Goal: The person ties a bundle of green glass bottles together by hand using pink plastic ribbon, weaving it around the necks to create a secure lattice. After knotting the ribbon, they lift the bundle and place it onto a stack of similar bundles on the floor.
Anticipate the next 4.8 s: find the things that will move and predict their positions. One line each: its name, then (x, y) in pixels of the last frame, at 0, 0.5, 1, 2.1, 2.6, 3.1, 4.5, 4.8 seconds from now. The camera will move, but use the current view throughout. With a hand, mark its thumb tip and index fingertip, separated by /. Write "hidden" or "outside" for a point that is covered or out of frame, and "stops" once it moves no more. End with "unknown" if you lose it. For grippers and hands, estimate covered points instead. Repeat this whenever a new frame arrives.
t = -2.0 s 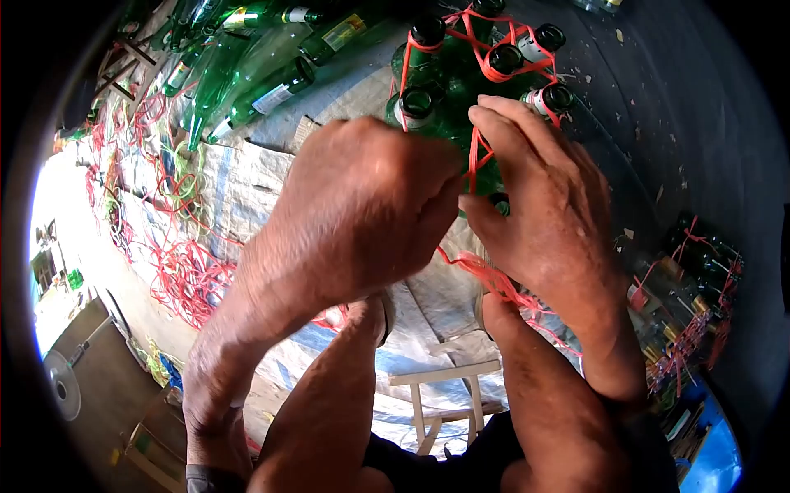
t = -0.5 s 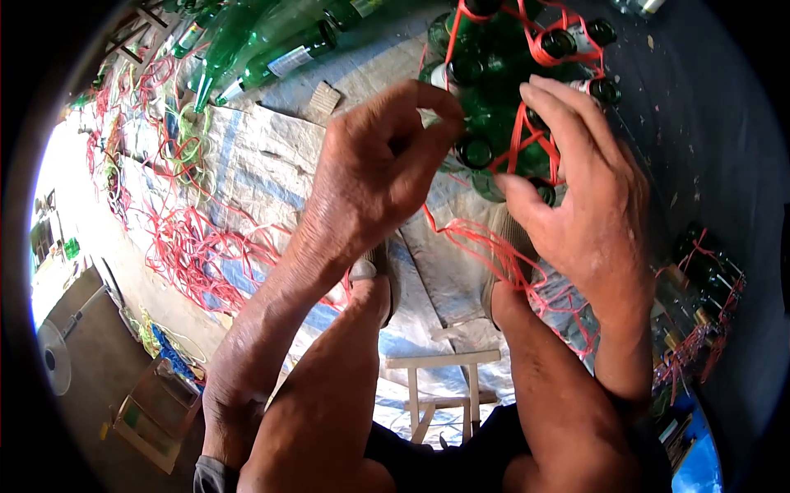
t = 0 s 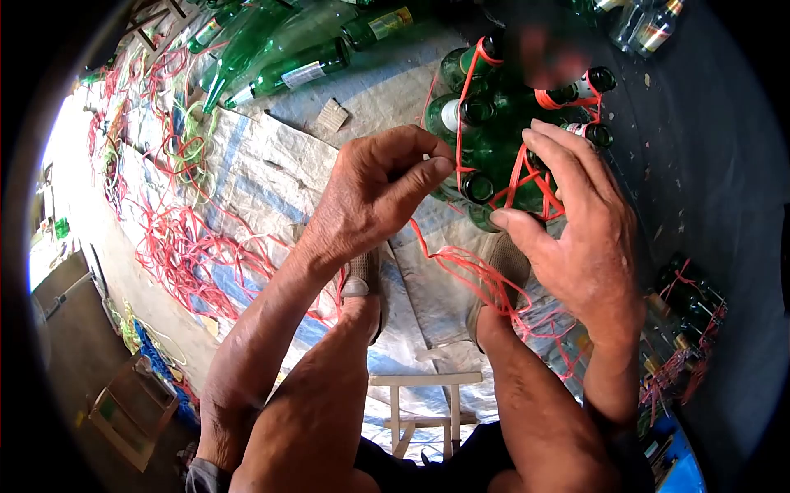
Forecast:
pink plastic tying ribbon: (432, 253) (427, 243) (427, 243) (433, 220) (436, 222) (442, 223) (435, 232) (426, 226)
left hand: (447, 166)/(443, 166) (450, 155)/(444, 156) (465, 146)/(457, 156) (483, 152)/(469, 156) (480, 153)/(466, 161) (480, 153)/(472, 158) (460, 139)/(458, 143) (448, 132)/(454, 101)
right hand: (523, 208)/(533, 137) (517, 167)/(490, 141) (499, 165)/(472, 149) (534, 180)/(543, 172) (568, 174)/(582, 172) (576, 163)/(579, 161) (571, 138)/(561, 128) (540, 229)/(549, 201)

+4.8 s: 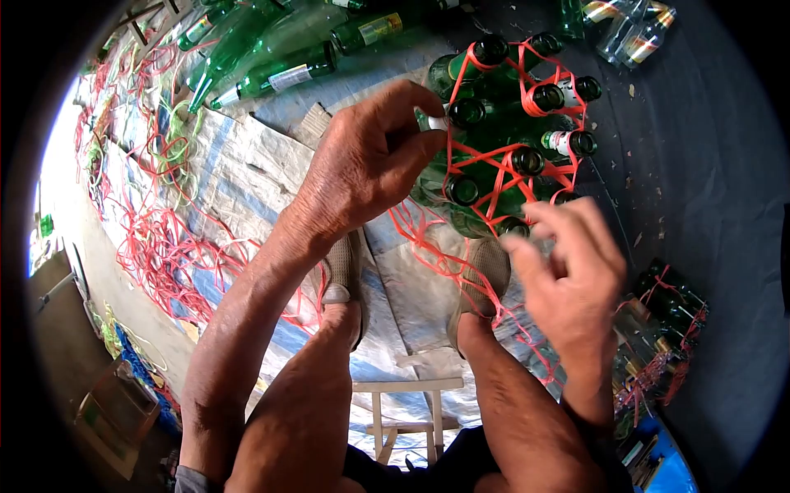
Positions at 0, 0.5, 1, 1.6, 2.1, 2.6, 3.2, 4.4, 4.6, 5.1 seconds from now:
bundle of green glass bottles: (500, 133) (505, 132) (502, 131) (484, 152) (480, 155) stops
pink plastic tying ribbon: (410, 234) (411, 217) (452, 237) (484, 267) (478, 266) (475, 270) (507, 283) (454, 264) (463, 273) (449, 277)
left hand: (434, 140)/(441, 110) (440, 125)/(470, 95) (443, 170)/(470, 137) (455, 241)/(478, 201) (459, 243)/(469, 200) (452, 241)/(469, 204) (486, 233)/(501, 227) (485, 180)/(478, 172) (479, 187)/(487, 175) (441, 208)/(441, 197)
right hand: (522, 237)/(532, 210) (485, 236)/(508, 212) (533, 238)/(545, 207) (576, 240)/(572, 200) (511, 242)/(540, 169) (504, 238)/(539, 169) (514, 230)/(541, 170) (509, 234)/(538, 179) (510, 231)/(537, 178) (511, 231)/(543, 187)

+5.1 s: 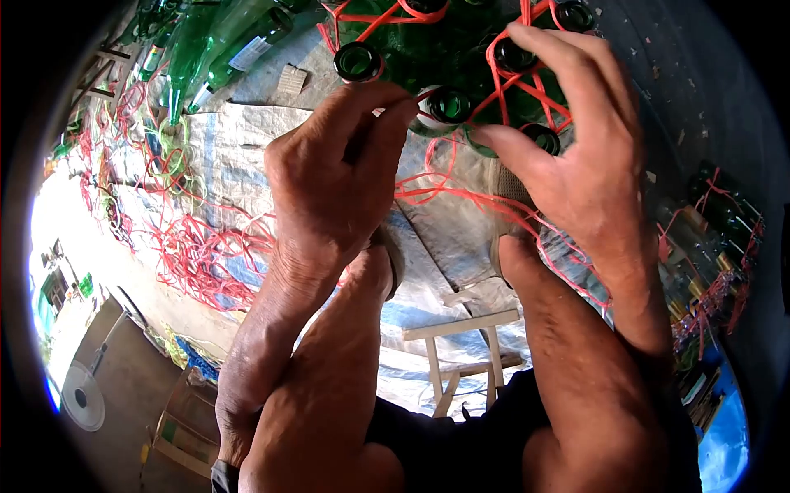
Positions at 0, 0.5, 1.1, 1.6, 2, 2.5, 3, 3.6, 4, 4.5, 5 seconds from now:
pink plastic tying ribbon: (438, 191) (401, 204) (471, 184) (538, 156) (554, 155) (474, 207) (453, 190) (427, 198) (426, 186) (420, 189) (422, 194)
left hand: (403, 109)/(397, 97) (400, 114)/(399, 98) (395, 115)/(396, 91) (390, 115)/(391, 90) (390, 110)/(392, 90) (396, 118)/(396, 102) (394, 127)/(388, 116) (398, 107)/(394, 120) (403, 94)/(403, 114) (394, 88)/(402, 112) (399, 90)/(407, 105)
right hand: (505, 115)/(510, 36) (409, 227)/(396, 171) (616, 219)/(616, 238) (691, 168)/(692, 189) (719, 156)/(711, 169) (593, 227)/(598, 235) (627, 163)/(620, 144) (472, 76)/(405, 71) (453, 74)/(398, 83) (453, 69)/(415, 75) (453, 59)/(429, 50)

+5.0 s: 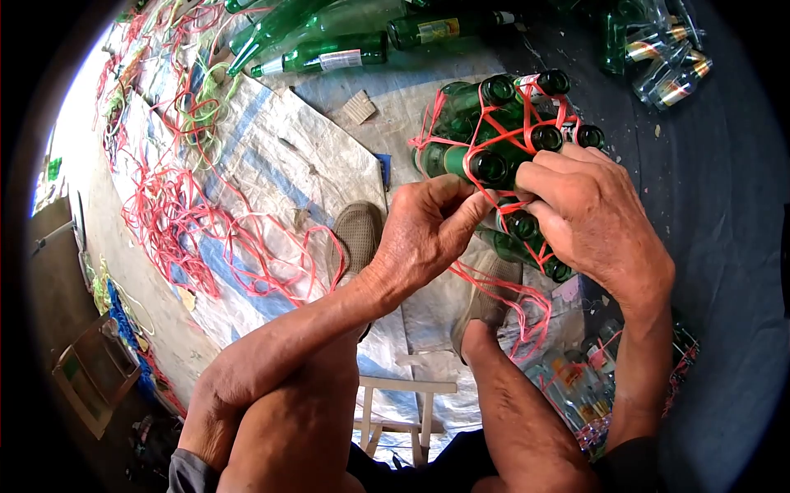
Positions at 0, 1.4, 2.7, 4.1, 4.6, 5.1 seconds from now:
pink plastic tying ribbon: (475, 279) (508, 193) (502, 187) (468, 281) (458, 287) (459, 307)
left hand: (491, 196)/(481, 204) (494, 201)/(491, 200) (496, 196)/(498, 189) (468, 203)/(467, 207) (465, 206)/(462, 214) (462, 206)/(462, 216)
right hand: (543, 200)/(535, 189) (583, 140)/(584, 130) (556, 108)/(567, 104) (555, 110)/(593, 110) (579, 211)/(575, 216) (539, 279)/(567, 259)

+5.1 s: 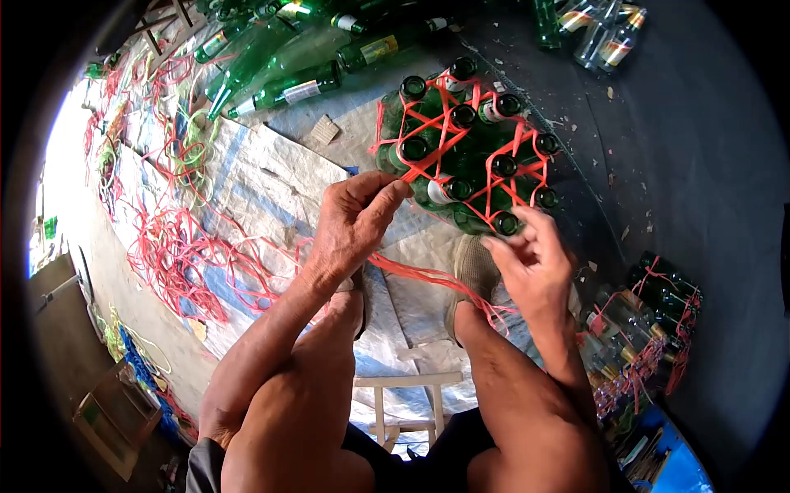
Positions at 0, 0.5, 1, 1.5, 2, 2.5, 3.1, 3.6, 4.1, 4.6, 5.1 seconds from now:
bundle of green glass bottles: (465, 150) (466, 153) (463, 183) (460, 205) (459, 206) (459, 199) stops
pink plastic tying ribbon: (420, 274) (414, 307) (409, 340) (400, 347) (401, 342) (389, 333) (410, 354) (408, 400) (435, 363) (422, 356) (432, 345)
left hand: (403, 186)/(408, 196) (403, 205)/(403, 210) (393, 262)/(389, 263) (395, 294)/(395, 293) (384, 288)/(383, 289) (382, 288)/(379, 282) (382, 306)/(379, 292) (395, 360)/(384, 357) (422, 385)/(419, 382) (404, 278)/(408, 259) (417, 273)/(419, 265)
right hand: (490, 238)/(511, 215) (484, 227)/(501, 212) (487, 255)/(505, 233) (489, 273)/(506, 251) (482, 274)/(500, 246) (601, 350)/(608, 307) outside (415, 323)/(408, 339) (420, 288)/(413, 292) (438, 266)/(442, 267) (438, 254)/(435, 272)

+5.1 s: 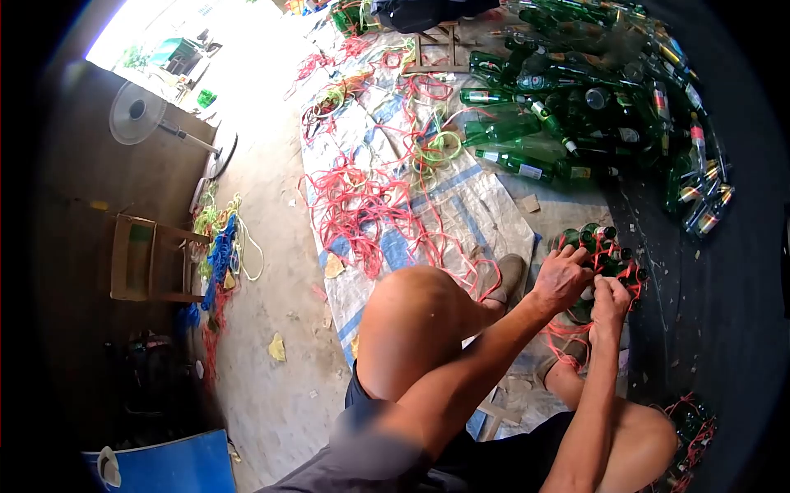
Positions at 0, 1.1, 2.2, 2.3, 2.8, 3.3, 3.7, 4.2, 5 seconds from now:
pink plastic tying ribbon: (570, 328) (586, 313) (583, 305) (581, 306) (582, 302) (581, 302) (580, 301) (582, 302) (580, 308)
left hand: (586, 281)/(587, 278) (591, 282)/(590, 276) (597, 275)/(591, 276) (597, 276)/(592, 276) (593, 271)/(590, 271) (591, 271)/(590, 269) (589, 267)/(595, 264) (592, 272)/(591, 271) (598, 267)/(597, 269)

